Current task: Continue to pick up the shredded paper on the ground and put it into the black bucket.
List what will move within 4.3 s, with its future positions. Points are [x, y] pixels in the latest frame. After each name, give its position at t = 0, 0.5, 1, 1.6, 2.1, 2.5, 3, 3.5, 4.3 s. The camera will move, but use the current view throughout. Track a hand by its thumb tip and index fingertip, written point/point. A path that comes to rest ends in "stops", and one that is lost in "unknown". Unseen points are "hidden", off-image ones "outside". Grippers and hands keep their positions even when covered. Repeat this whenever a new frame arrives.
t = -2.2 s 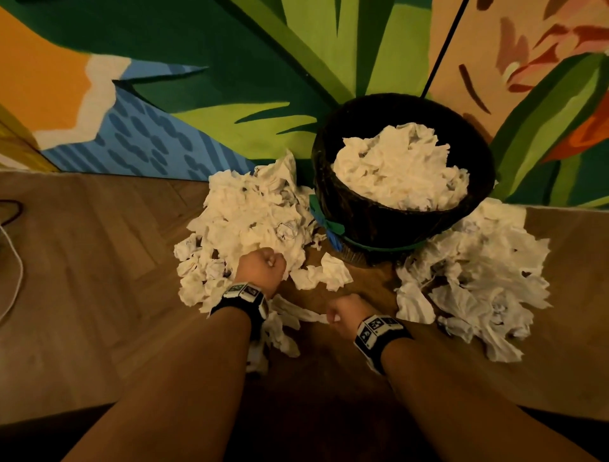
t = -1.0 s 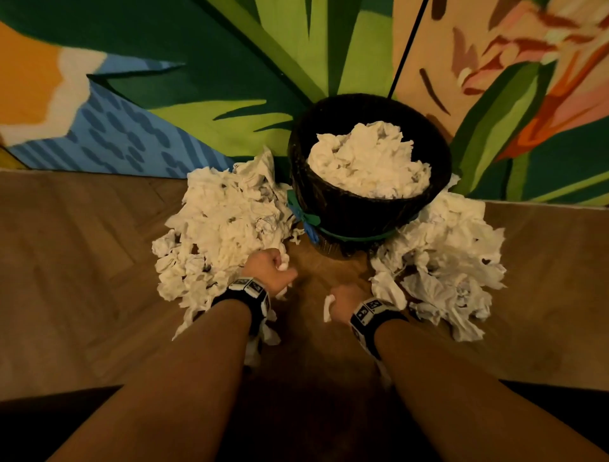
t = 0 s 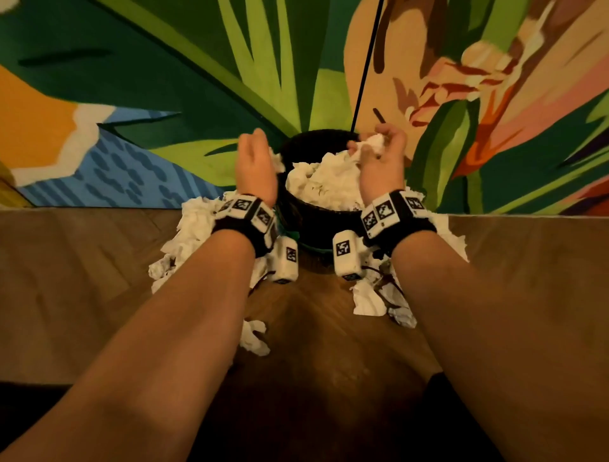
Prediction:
twisted white paper scrap: [253, 337] [253, 337] [253, 337] [253, 337] [253, 337] [281, 311] [308, 309] [323, 296] [310, 316]
torn white paper strips: [225, 346] [225, 346] [225, 346] [225, 346] [225, 346] [225, 346] [248, 301] [263, 299] [269, 292]
left hand: [262, 139]/[264, 148] [331, 194]/[322, 200] [325, 176]/[317, 199] [248, 198]/[247, 227] [228, 368]/[228, 329] [260, 328]/[263, 321] [237, 283]/[244, 286] [266, 317]/[254, 308] [259, 296]/[252, 287]
right hand: [366, 151]/[374, 132] [336, 190]/[342, 195] [350, 188]/[347, 205] [266, 171]/[268, 209] [261, 370]/[253, 345] [301, 312]/[296, 307] [310, 288]/[312, 281] [317, 306]/[311, 299] [309, 310]/[307, 318]

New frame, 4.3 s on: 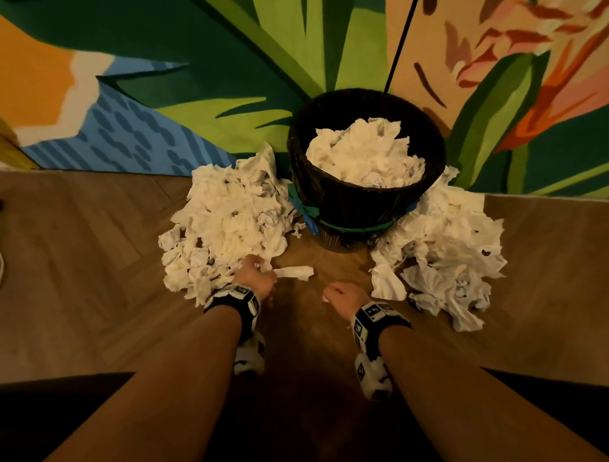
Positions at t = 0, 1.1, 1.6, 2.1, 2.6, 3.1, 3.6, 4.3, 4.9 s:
twisted white paper scrap: [326, 298] [470, 215] [405, 117] hidden hidden hidden hidden hidden hidden
torn white paper strips: [284, 272] [251, 189] [369, 128] hidden hidden hidden hidden hidden hidden
crumpled white paper wad: hidden hidden hidden hidden hidden hidden [204, 284] [204, 284] [229, 278]
left hand: [273, 274]/[265, 264] [267, 173]/[273, 187] [344, 139]/[348, 117] [353, 162]/[339, 165] [349, 145]/[334, 165] [244, 142]/[249, 169] [257, 303]/[252, 299] [248, 264]/[244, 264] [247, 299]/[247, 296]
right hand: [325, 291]/[323, 299] [457, 216]/[463, 211] [411, 126]/[402, 105] [382, 161]/[392, 186] [382, 156]/[392, 188] [310, 121]/[306, 145] [287, 286]/[300, 301] [317, 277]/[319, 274] [315, 289]/[309, 279]

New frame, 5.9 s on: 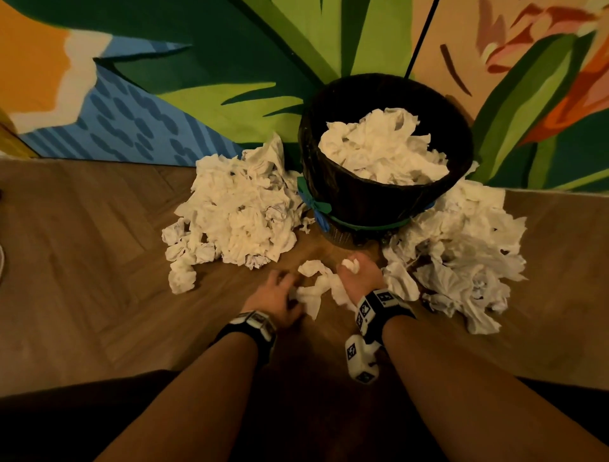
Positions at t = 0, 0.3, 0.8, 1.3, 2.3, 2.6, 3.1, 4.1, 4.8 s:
long white paper strip: [348, 270] [359, 284] [393, 257] [515, 139] hidden hidden hidden hidden hidden
crumpled white paper wad: [310, 289] [324, 282] [306, 250] [287, 124] hidden hidden hidden hidden hidden
left hand: [303, 305]/[298, 274] [321, 306]/[321, 282] [296, 262]/[313, 245] [251, 104]/[271, 116] [379, 164]/[362, 180] [380, 163]/[360, 172] [249, 129]/[261, 113] [281, 260]/[284, 257] [236, 279]/[225, 271]
right hand: [341, 264]/[343, 267] [353, 260]/[353, 263] [403, 248]/[392, 264] [510, 159]/[539, 140] [412, 154]/[416, 185] [409, 156]/[409, 192] [361, 83]/[348, 93] [303, 267]/[307, 255] [338, 276]/[338, 257]

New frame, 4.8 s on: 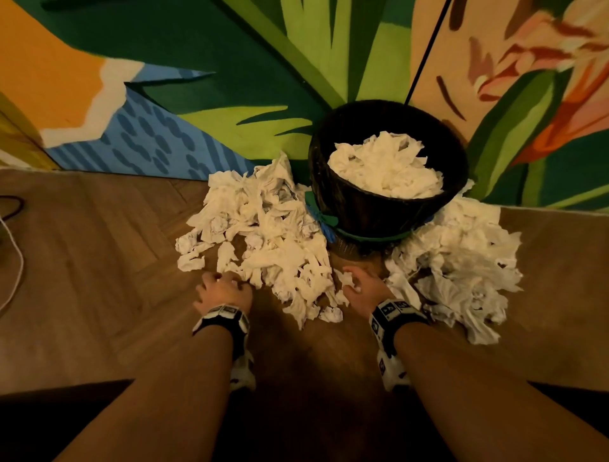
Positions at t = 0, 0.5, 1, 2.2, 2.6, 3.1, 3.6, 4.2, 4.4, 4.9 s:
ragged white paper shred: [341, 286] [341, 286] [351, 287] [396, 317] [429, 258] [491, 144] hidden hidden hidden hidden
small white paper shred: hidden hidden [251, 262] [316, 274] [332, 220] [359, 130] hidden hidden hidden hidden
left hand: [245, 287]/[235, 279] [307, 296]/[294, 303] [255, 262]/[261, 261] [307, 270]/[306, 268] [282, 204]/[305, 197] [345, 125]/[361, 115] [383, 182]/[360, 194] [323, 152]/[345, 158] [303, 184]/[317, 188] [300, 322]/[313, 297]
right hand: [343, 286]/[342, 268] [321, 289]/[322, 266] [361, 259]/[360, 264] [373, 297]/[381, 298] [466, 212]/[441, 224] [439, 157]/[449, 139] [402, 180]/[401, 198] [425, 154]/[410, 149] [384, 134]/[375, 153] [331, 324]/[321, 310]

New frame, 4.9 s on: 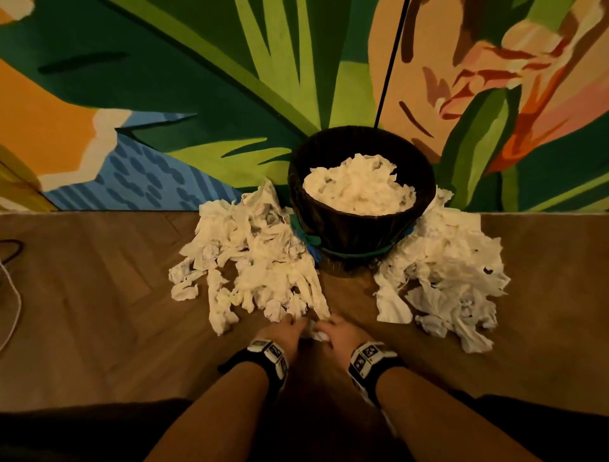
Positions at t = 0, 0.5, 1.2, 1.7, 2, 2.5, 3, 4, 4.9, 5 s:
bunch of white paper shreds: [319, 335] [335, 350] [331, 332] [358, 314] [355, 340] [332, 355] [339, 296] [400, 168] hidden hidden
small white paper scrap: hidden [302, 317] [290, 312] [285, 320] [267, 309] [271, 313] [310, 302] hidden hidden hidden
left hand: [293, 343]/[306, 317] [303, 356]/[306, 345] [286, 340]/[294, 316] [291, 321]/[284, 331] [264, 309]/[271, 303] [282, 306]/[266, 312] [331, 294]/[328, 309] [334, 147]/[344, 157] [352, 187]/[337, 206] [356, 192]/[337, 212]
right hand: [323, 342]/[313, 329] [334, 350]/[334, 332] [332, 330]/[323, 329] [357, 318]/[358, 313] [350, 318]/[347, 318] [328, 354]/[321, 346] [325, 299]/[317, 292] [404, 179]/[390, 167] [386, 197]/[390, 225] [387, 198]/[393, 226]

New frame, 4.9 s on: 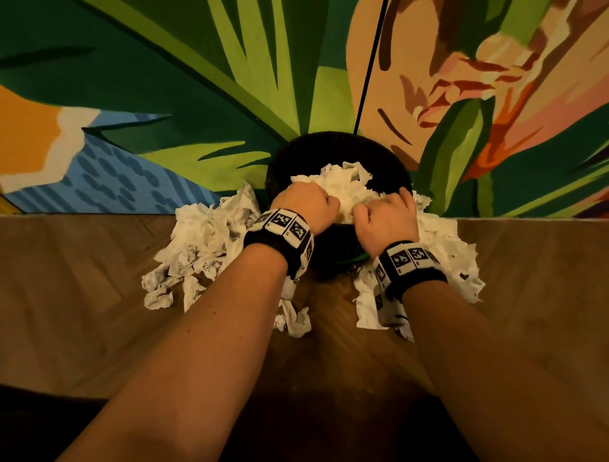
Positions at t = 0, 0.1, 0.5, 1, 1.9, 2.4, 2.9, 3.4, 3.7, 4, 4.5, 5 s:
folded white paper scrap: [297, 321] [297, 321] [297, 321] [297, 321] [308, 324] [301, 318] [306, 315] [328, 314] [327, 318] [342, 304] hidden hidden
crumpled white paper piece: hidden hidden hidden hidden hidden hidden [234, 284] [234, 284] [236, 290] [246, 288] [242, 203] [331, 196]
left hand: [330, 194]/[315, 214] [334, 200]/[315, 220] [307, 169]/[314, 191] [264, 260]/[271, 273] [277, 343]/[284, 335] [281, 344]/[281, 334] [273, 303]/[265, 294] [252, 294]/[250, 296] [253, 305]/[253, 291] [253, 281]/[245, 280] [247, 205]/[242, 202] [320, 197]/[329, 182]
right hand: [363, 206]/[367, 233] [364, 206]/[370, 234] [374, 198]/[366, 195] [295, 284]/[299, 293] [309, 341]/[302, 325] [299, 310]/[307, 312] [304, 310]/[316, 296] [325, 305]/[331, 296] [323, 307]/[325, 300] [347, 280]/[342, 293] [438, 228]/[426, 217] [353, 206]/[351, 216]

